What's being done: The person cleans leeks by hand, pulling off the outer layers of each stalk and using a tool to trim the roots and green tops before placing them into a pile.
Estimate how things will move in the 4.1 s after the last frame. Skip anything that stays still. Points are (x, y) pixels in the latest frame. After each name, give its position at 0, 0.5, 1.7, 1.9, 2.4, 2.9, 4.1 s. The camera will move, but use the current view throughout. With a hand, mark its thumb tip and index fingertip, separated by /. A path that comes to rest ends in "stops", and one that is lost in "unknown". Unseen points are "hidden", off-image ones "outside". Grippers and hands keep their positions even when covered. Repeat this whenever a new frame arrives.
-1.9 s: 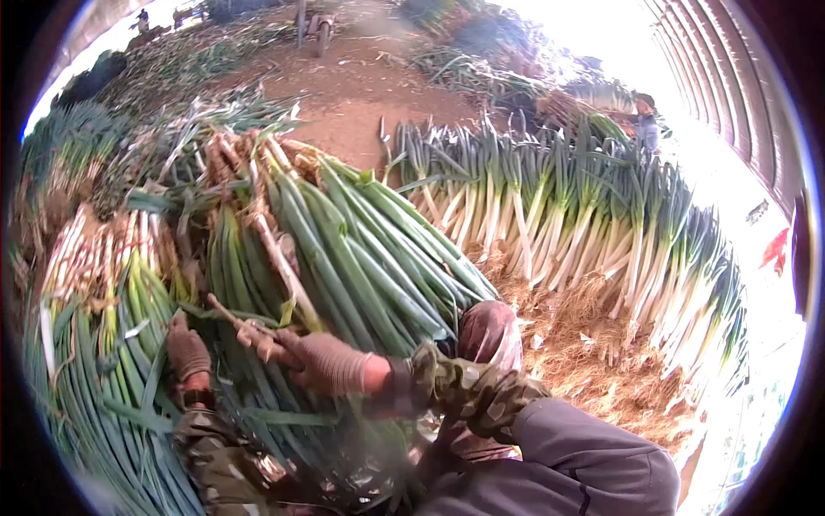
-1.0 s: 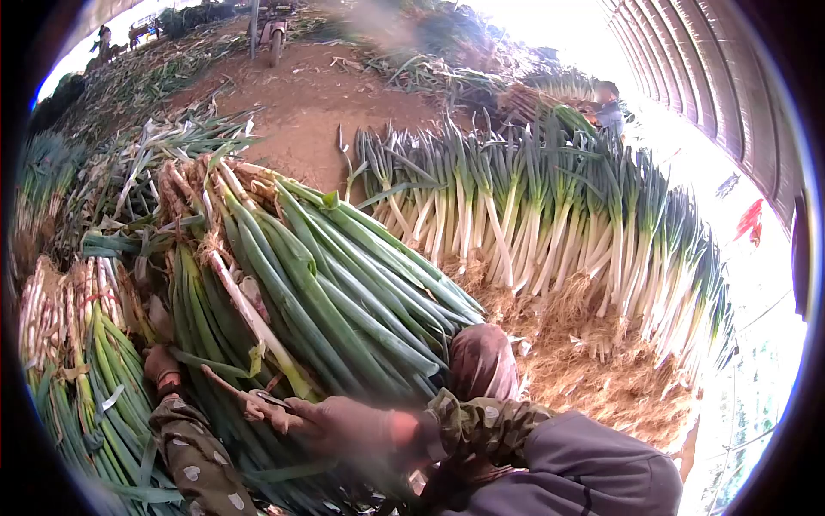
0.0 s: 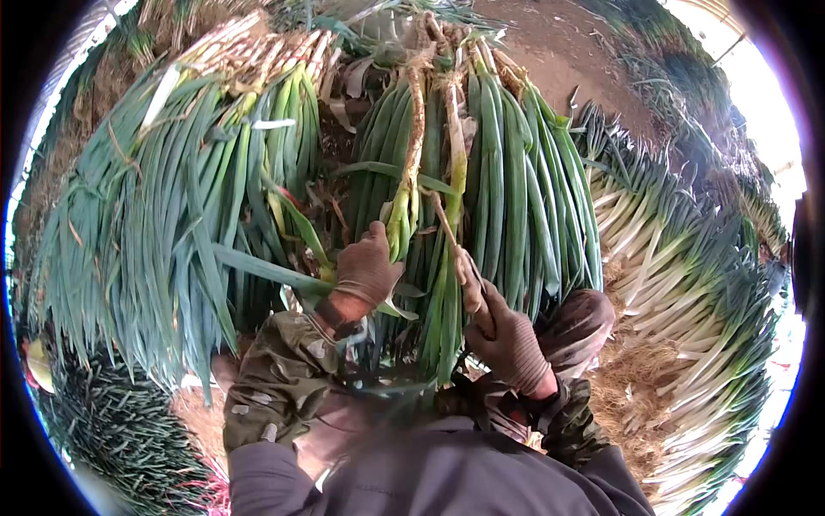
air-nozzle peeling tool: (467, 275) (422, 314) (416, 149) (413, 129) (447, 229) (441, 178) (453, 208)
leek with thick pale stalk: (402, 219) (398, 222) (406, 207) (406, 208) (419, 219) (477, 288) (439, 302)
left hand: (400, 263)/(377, 231) (405, 271)/(370, 246) (402, 273)/(379, 242) (402, 273)/(377, 244) (420, 281)/(387, 249) (427, 296)/(418, 286) (354, 249)/(340, 229)
right hand: (468, 331)/(482, 281) (430, 363)/(447, 319) (420, 176)/(431, 160) (413, 150)/(420, 136) (452, 272)/(463, 231) (446, 216)/(453, 183) (458, 258)/(460, 215)

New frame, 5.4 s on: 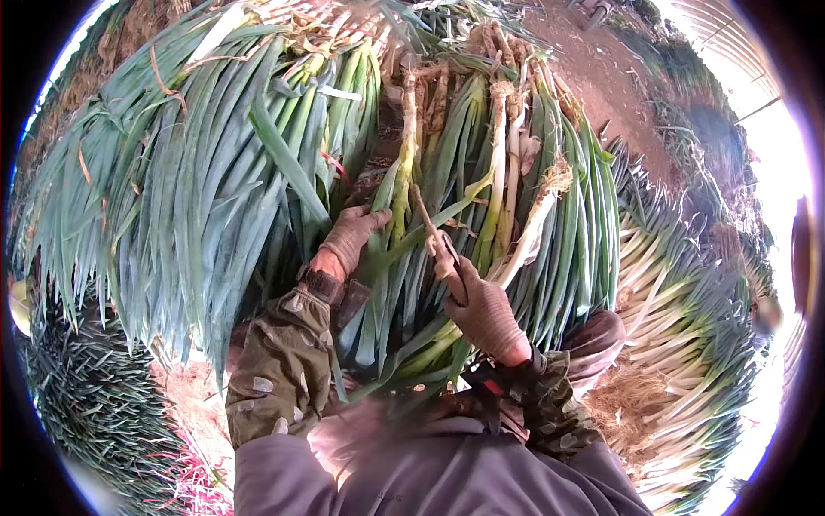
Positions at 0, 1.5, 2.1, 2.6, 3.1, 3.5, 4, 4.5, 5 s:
air-nozzle peeling tool: (442, 255) (428, 153) (443, 181) (492, 262) (544, 213) (500, 214) (464, 231) (451, 276) (430, 272)
leek with loose outer sheath: (401, 200) (396, 188) (398, 180) (439, 211) (512, 241) (558, 258) (533, 242) stops
thin leek: hidden hidden hidden hidden hidden hidden (413, 179) (396, 212) (395, 218)
left hand: (391, 214)/(395, 214) (399, 205)/(400, 221) (408, 209)/(408, 221) (455, 243)/(445, 235) (510, 313)/(500, 298) (468, 256)/(460, 252) (404, 208)/(387, 194) (406, 232)/(395, 225) (385, 227)/(382, 228)
right hand: (450, 299)/(463, 261) (441, 173)/(428, 156) (450, 213)/(457, 190) (499, 311)/(504, 269) (534, 264)/(542, 240) (498, 258)/(504, 230) (469, 274)/(476, 244) (459, 322)/(469, 279) (440, 309)/(447, 278)

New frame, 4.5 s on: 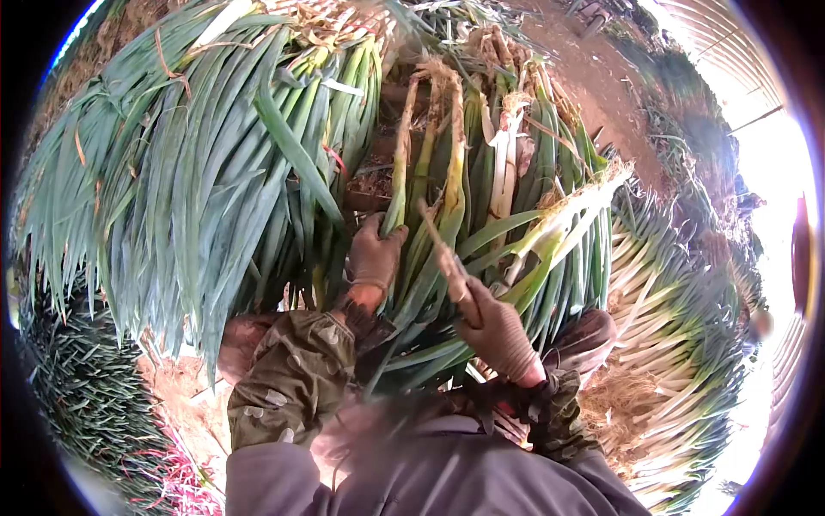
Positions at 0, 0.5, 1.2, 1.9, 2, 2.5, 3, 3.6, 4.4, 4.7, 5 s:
air-nozzle peeling tool: (451, 271) (430, 267) (415, 189) (418, 133) (419, 129) (425, 148) (433, 148) (454, 268) (432, 263) (434, 236) (436, 207)
thin leek: (396, 206) (394, 213) (396, 214) (396, 210) (397, 210) (403, 211) (388, 202) (371, 205) stops
leek with long white stalk: (451, 206) (451, 206) (451, 206) (451, 206) (451, 206) (451, 206) (451, 206) (421, 219) (404, 203) stops
left hand: (405, 227)/(395, 220) (384, 222)/(380, 223) (392, 233)/(380, 232) (393, 238)/(379, 234) (393, 238)/(378, 233) (397, 236)/(394, 230) (377, 224)/(379, 216) (417, 257)/(404, 235) (393, 232)/(387, 229) stops
right hand: (459, 317)/(469, 274) (439, 304)/(447, 273) (424, 217)/(422, 196) (423, 152)/(410, 130) (423, 148)/(411, 126) (433, 167)/(419, 145) (435, 172)/(437, 161) (456, 311)/(469, 274) (437, 306)/(452, 269) (435, 273)/(451, 246) (435, 243)/(450, 221)

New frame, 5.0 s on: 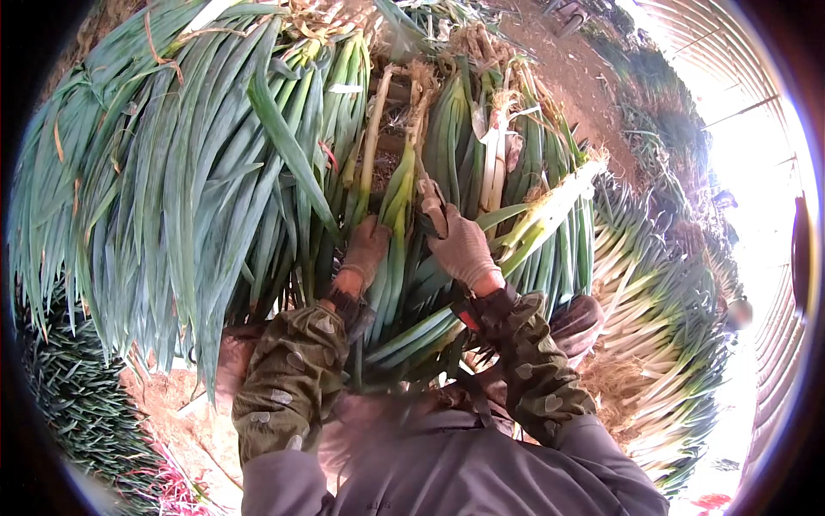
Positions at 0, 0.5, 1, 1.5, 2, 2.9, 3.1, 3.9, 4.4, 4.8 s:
air-nozzle peeling tool: (432, 201) (427, 161) (431, 127) (454, 153) (435, 231) (418, 169) (415, 149) (419, 114) (464, 179) (522, 197)
leek with long white stalk: (400, 193) (401, 191) (404, 195) (424, 205) (431, 211) stops
slender leek: (402, 185) (402, 185) (402, 185) (402, 185) (398, 195) (400, 201) (401, 198) (401, 194) (401, 184) (405, 168)
left hand: (385, 225)/(384, 225) (385, 227)/(389, 223) (391, 229)/(391, 229) (416, 242)/(414, 236) (424, 241)/(409, 240) (390, 228)/(384, 222) (391, 228)/(386, 221) (389, 229)/(385, 220) (400, 221)/(395, 205) (418, 130)/(419, 125)
right hand: (433, 238)/(446, 216) (428, 180)/(434, 169) (424, 149)/(436, 151) (448, 185)/(458, 176) (449, 265)/(456, 239) (429, 193)/(414, 172) (426, 174)/(410, 155) (422, 133)/(410, 117) (474, 209)/(480, 190) (520, 239)/(515, 202)

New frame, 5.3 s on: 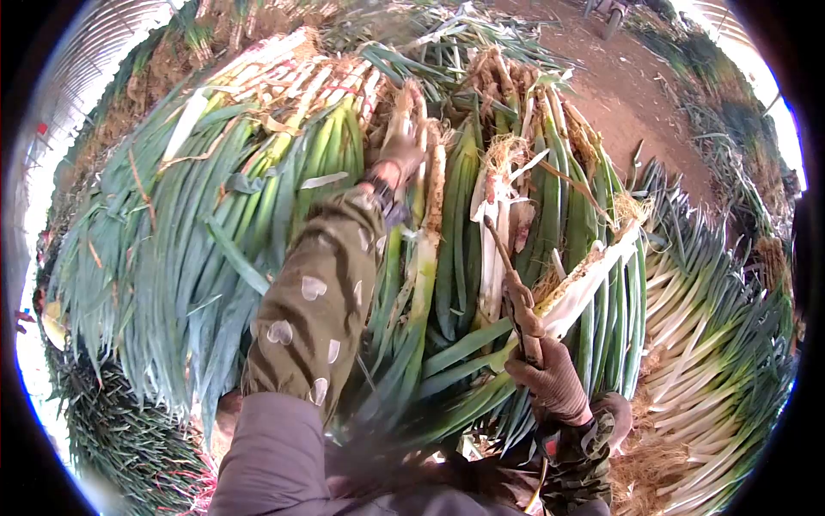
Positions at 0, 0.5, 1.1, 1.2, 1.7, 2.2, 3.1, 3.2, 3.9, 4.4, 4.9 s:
air-nozzle peeling tool: (522, 307) (512, 294) (517, 279) (522, 290) (511, 308) (500, 327) (477, 316) (466, 320) (480, 372) (464, 436) hidden
thin leek: (391, 206) (360, 265) hidden hidden hidden hidden hidden hidden hidden hidden hidden
leek with long white stalk: (421, 290) (421, 290) (421, 290) (421, 290) (421, 290) (421, 290) (425, 293) (423, 292) (424, 312) (419, 329) (410, 343)
slender leek: (415, 206) (385, 263) (370, 268) stops
left hand: (427, 160)/(420, 153) (386, 115)/(383, 107) unknown
right hand: (509, 370)/(510, 339) (522, 384)/(522, 354) (518, 388)/(517, 363) (513, 391)/(510, 370) (466, 393)/(475, 392) (470, 451)/(479, 419) (449, 395)/(467, 367) (440, 393)/(457, 364) (442, 461)/(463, 423) (453, 481)/(471, 449) (417, 365)/(435, 353)

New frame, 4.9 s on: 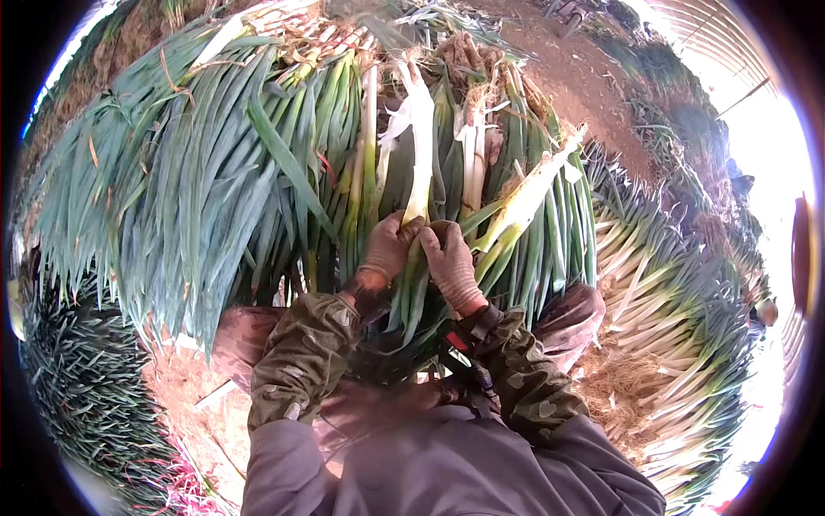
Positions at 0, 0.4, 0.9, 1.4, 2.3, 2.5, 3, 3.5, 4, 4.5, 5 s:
leek with long white stalk: (415, 217) (440, 226) (433, 235) (436, 237) (524, 238) (508, 225) (475, 197) (451, 179) (461, 175) (499, 218) (488, 215)
slender leek: (369, 181) (369, 181) (369, 181) (369, 181) (369, 181) (371, 155) (391, 164) (423, 184) (433, 187) (504, 228) (493, 225)
left hand: (423, 220)/(418, 217) (422, 203)/(412, 193) (444, 119)/(415, 117) (403, 66)/(387, 70) (428, 286)/(422, 266) (405, 179)/(394, 171) (408, 154)/(398, 140) (469, 112)/(463, 113) (481, 74)/(482, 81) outside (396, 186)/(383, 179)
right hand: (424, 232)/(434, 228) (433, 229)/(436, 232) (419, 255)/(440, 227) (429, 247)/(450, 213) (522, 215)/(518, 222) (494, 213)/(491, 220) (466, 177)/(456, 175) (440, 172)/(432, 172) (448, 166)/(438, 161) (494, 209)/(483, 204) (494, 197)/(480, 195)

